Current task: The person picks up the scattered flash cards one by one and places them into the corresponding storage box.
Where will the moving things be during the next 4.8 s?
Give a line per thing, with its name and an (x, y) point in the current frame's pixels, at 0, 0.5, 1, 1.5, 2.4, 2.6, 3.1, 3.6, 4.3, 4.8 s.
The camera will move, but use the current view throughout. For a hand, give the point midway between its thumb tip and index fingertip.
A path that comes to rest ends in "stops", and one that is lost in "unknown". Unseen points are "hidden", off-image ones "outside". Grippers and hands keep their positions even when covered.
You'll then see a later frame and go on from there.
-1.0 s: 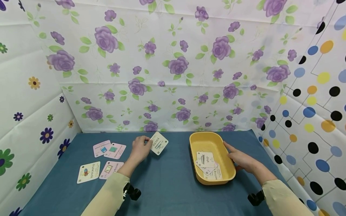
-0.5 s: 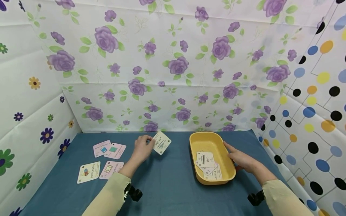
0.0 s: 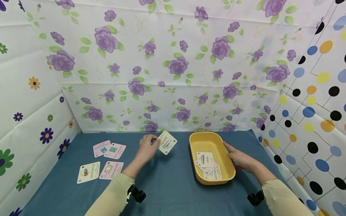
cream flash card with pencil picture: (167, 142) (170, 143) (173, 143) (178, 143) (189, 145) (192, 145) (197, 147) (203, 147) (208, 149) (208, 153)
left hand: (157, 139) (161, 140) (164, 140) (169, 140) (180, 141) (183, 142) (189, 143) (194, 142) (199, 143) (202, 147)

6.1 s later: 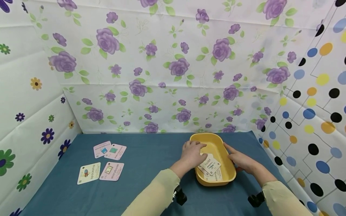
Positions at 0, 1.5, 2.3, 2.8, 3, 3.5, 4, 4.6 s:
left hand: (204, 148) (194, 144) (181, 144) (170, 142) (166, 143) (154, 144) (142, 143) (131, 143)

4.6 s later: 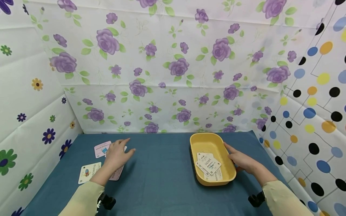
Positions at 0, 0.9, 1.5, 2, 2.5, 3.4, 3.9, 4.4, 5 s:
left hand: (132, 143) (113, 149) (113, 152) (113, 153) (114, 152) (113, 152) (109, 150) (107, 147) (108, 145)

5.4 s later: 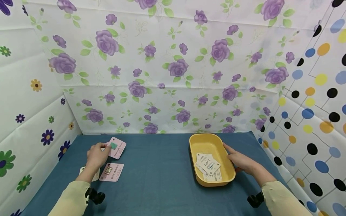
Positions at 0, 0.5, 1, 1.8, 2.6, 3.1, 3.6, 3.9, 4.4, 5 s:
pink flash card with green book picture: (116, 148) (118, 144) (122, 142) (133, 140) (146, 140) (154, 139) (163, 139) (168, 139) (175, 141) (184, 143)
left hand: (108, 144) (110, 141) (114, 139) (125, 137) (138, 137) (146, 136) (154, 136) (160, 136) (167, 138) (176, 139)

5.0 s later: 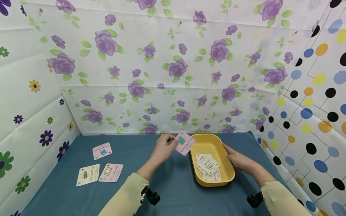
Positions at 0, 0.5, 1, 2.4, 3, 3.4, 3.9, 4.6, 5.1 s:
pink flash card with green book picture: (184, 143) (191, 145) (195, 146) (206, 154) (209, 156) (209, 158) (207, 162) stops
left hand: (175, 140) (182, 141) (187, 142) (199, 148) (201, 150) (202, 151) (200, 148) (198, 143) (198, 142)

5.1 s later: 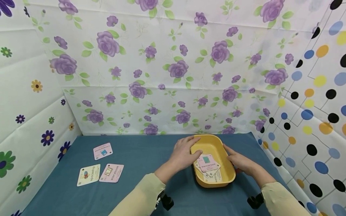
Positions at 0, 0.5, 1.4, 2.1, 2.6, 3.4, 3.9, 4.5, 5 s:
left hand: (198, 142) (196, 142) (190, 143) unknown

